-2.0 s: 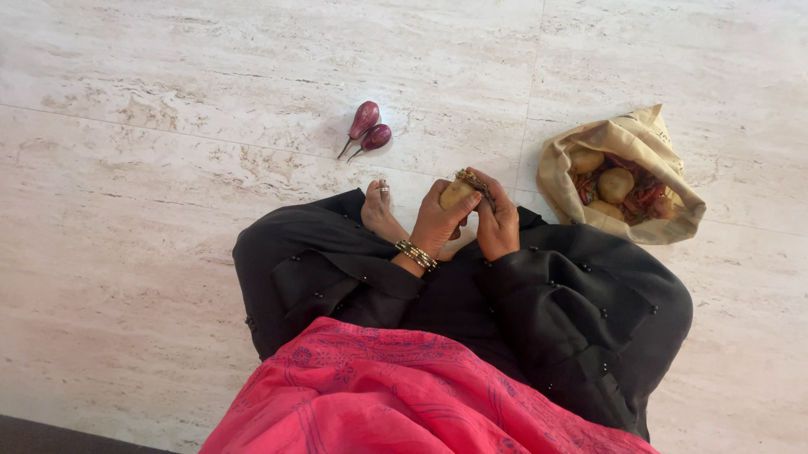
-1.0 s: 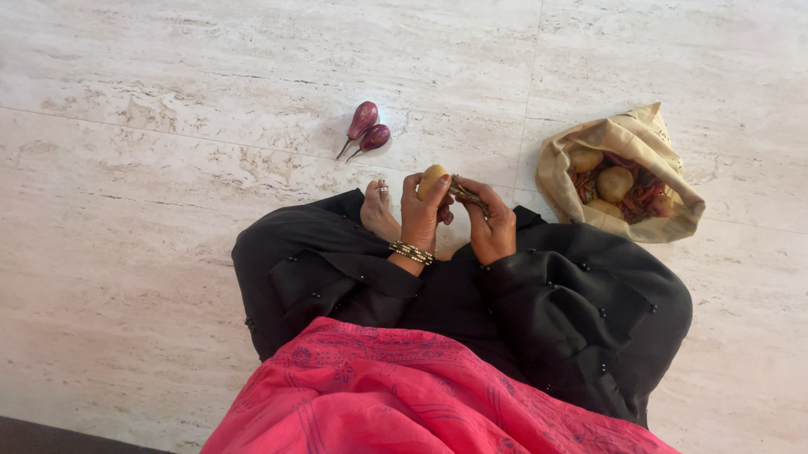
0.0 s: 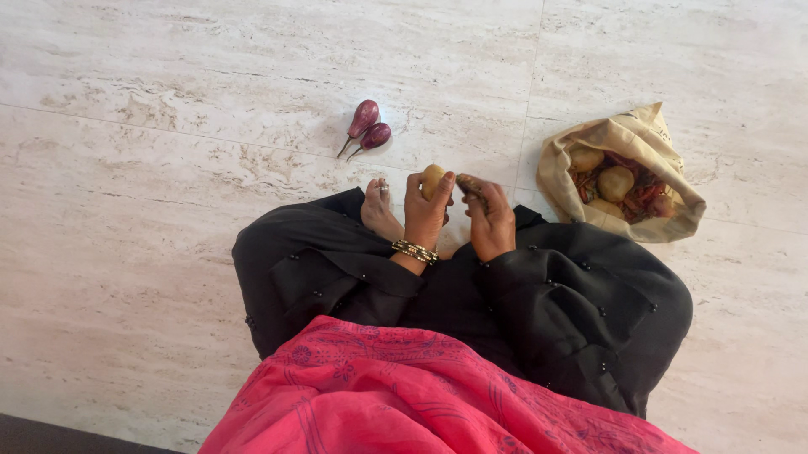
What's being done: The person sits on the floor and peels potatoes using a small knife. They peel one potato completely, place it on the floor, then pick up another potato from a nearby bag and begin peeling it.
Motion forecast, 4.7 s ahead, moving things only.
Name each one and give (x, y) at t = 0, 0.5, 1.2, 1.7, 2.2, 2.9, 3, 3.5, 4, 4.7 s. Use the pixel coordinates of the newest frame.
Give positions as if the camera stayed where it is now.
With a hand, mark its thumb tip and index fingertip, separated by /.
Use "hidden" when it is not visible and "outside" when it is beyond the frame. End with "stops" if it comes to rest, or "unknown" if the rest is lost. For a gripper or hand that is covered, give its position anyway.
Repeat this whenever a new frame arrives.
small round yellow potato: (433, 182) (447, 186) (458, 204) (441, 195) (442, 198) (452, 197) (442, 185) (452, 197) (431, 182) (459, 202)
small dark peeling knife: (471, 188) (472, 192) (474, 190) (463, 191) (456, 194) (467, 190) (466, 194) (485, 189) (459, 202) (471, 188)
left hand: (450, 175)/(438, 181) (456, 182)/(447, 177) (445, 177)/(463, 191) (425, 173)/(441, 182) (430, 173)/(437, 177) (454, 178)/(458, 177) (454, 179)/(446, 175) (452, 179)/(458, 189) (430, 177)/(432, 171) (452, 180)/(452, 194)
right hand: (471, 197)/(465, 179) (467, 198)/(465, 177) (478, 196)/(472, 180) (464, 199)/(459, 180) (466, 203)/(454, 186) (475, 197)/(465, 177) (471, 197)/(463, 180) (478, 189)/(481, 176) (462, 210)/(450, 191) (471, 194)/(465, 175)

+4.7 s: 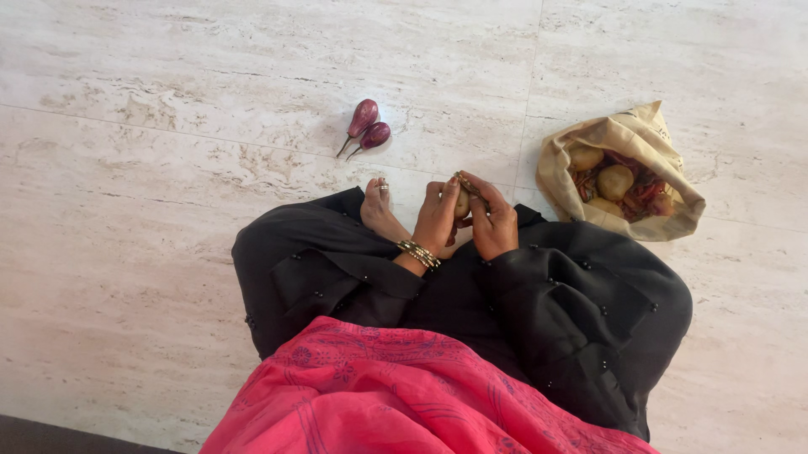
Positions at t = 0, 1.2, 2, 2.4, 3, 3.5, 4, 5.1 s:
small round yellow potato: (460, 202) (450, 193) (432, 181) (417, 153) (400, 147) (425, 104) stops
small dark peeling knife: (471, 188) (469, 188) (458, 194) (438, 213) (408, 252) (404, 259) (430, 237) hidden
left hand: (452, 179)/(452, 193) (442, 176)/(451, 183) (444, 177)/(439, 171) (435, 159)/(414, 134) (414, 158)/(392, 135) (401, 157)/(368, 131) (427, 233)/(417, 228) (472, 260)/(458, 250)
right hand: (471, 194)/(465, 175) (470, 197)/(462, 175) (463, 203)/(455, 176) (447, 222)/(439, 203) (420, 260)/(408, 243) (419, 267)/(408, 255) (443, 238)/(436, 230) (598, 186)/(589, 165)

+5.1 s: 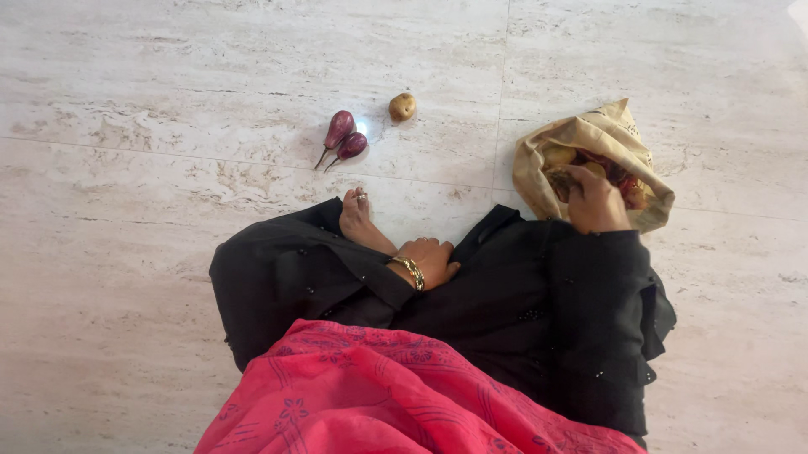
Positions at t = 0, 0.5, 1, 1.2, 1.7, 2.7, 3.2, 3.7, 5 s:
beige cloth vegetable bag: (591, 169) (600, 159) (607, 161) (606, 167) (597, 160) stops
left hand: (458, 265)/(445, 255) (454, 267)/(443, 255) (455, 268)/(444, 254) (454, 269)/(444, 255) (455, 270)/(444, 256) (455, 273)/(447, 256) (454, 271)/(446, 255) (452, 272)/(443, 257) (407, 195)/(416, 203)
right hand: (576, 186)/(566, 166) (607, 155)/(627, 114) (606, 162)/(591, 157) (531, 172)/(559, 176) (541, 139)/(555, 140) (579, 155)/(590, 143) (555, 160)/(584, 142) (553, 158)/(574, 146) (454, 232)/(444, 203)

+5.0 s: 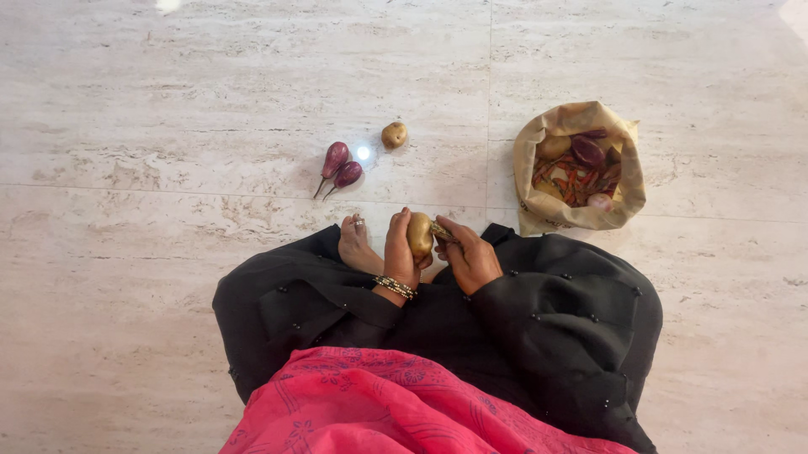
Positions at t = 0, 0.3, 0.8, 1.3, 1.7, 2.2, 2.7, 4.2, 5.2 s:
oval tan potato: (420, 235) (436, 240) (442, 251) (438, 241) (442, 243) (426, 228) (444, 236) (423, 213) (415, 212)
small dark peeling knife: (443, 232) (445, 230) (458, 230) (464, 220) (452, 226) (449, 227) (459, 222) (454, 228) (443, 237)
left hand: (404, 210)/(414, 218) (422, 217)/(436, 222) (437, 225)/(445, 228) (422, 221)/(440, 226) (424, 226)/(437, 221) (434, 218)/(425, 218) (459, 238)/(450, 226) (409, 203)/(417, 191) (425, 201)/(419, 201)
right hand: (451, 244)/(440, 217) (455, 241)/(445, 215) (460, 235)/(453, 213) (462, 224)/(454, 207) (458, 233)/(445, 213) (462, 237)/(446, 212) (465, 230)/(455, 210) (458, 237)/(443, 216) (452, 243)/(435, 224)

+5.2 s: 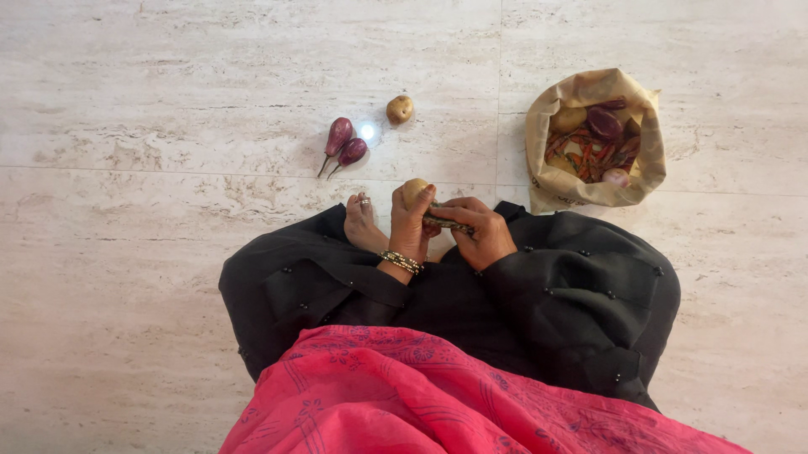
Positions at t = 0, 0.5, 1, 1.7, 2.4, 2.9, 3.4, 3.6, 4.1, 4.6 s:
oval tan potato: (417, 197) (445, 216) (429, 207) (434, 222) (433, 212) (419, 198) (445, 222) (442, 224) (416, 209) (427, 219)
small dark peeling knife: (446, 222) (463, 203) (464, 195) (439, 205) (460, 194) (442, 209) (455, 203) (445, 204) (450, 201) (443, 210)
left hand: (427, 185)/(421, 185) (438, 191)/(453, 202) (411, 188)/(424, 191) (416, 195)/(435, 196) (417, 187)/(440, 195) (420, 190)/(417, 177) (433, 200)/(441, 202) (429, 204)/(441, 196) (423, 196)/(424, 198) (422, 198)/(437, 201)
right hand: (455, 228)/(437, 209) (465, 211)/(454, 185) (470, 207)/(458, 182) (455, 219)/(440, 200) (462, 205)/(455, 181) (459, 221)/(440, 205) (461, 211)/(450, 193) (460, 218)/(449, 196) (462, 214)/(449, 193) (455, 221)/(445, 198)

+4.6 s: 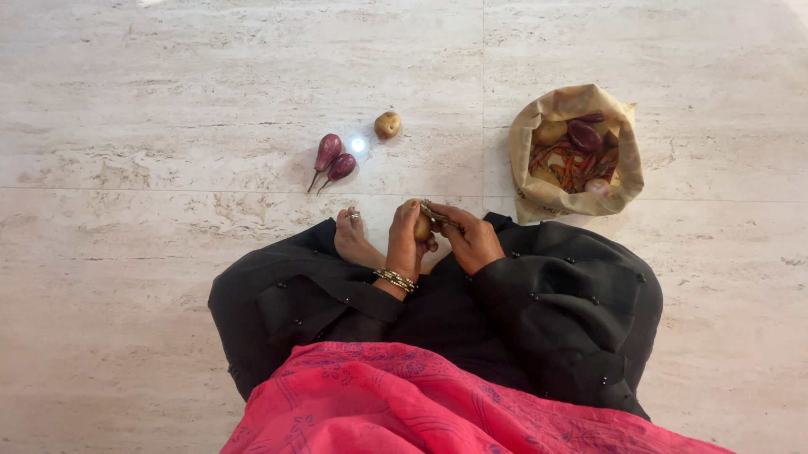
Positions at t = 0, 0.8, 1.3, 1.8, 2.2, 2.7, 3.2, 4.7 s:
oval tan potato: (419, 223) (431, 232) (434, 233) (416, 219) (431, 227) (423, 217) (428, 226) (410, 212)
left hand: (414, 203)/(428, 206) (425, 208)/(436, 215) (422, 208)/(437, 217) (410, 202)/(416, 203) (419, 206)/(432, 210) (411, 206)/(415, 198) (418, 206)/(427, 204) (413, 198)/(409, 192)

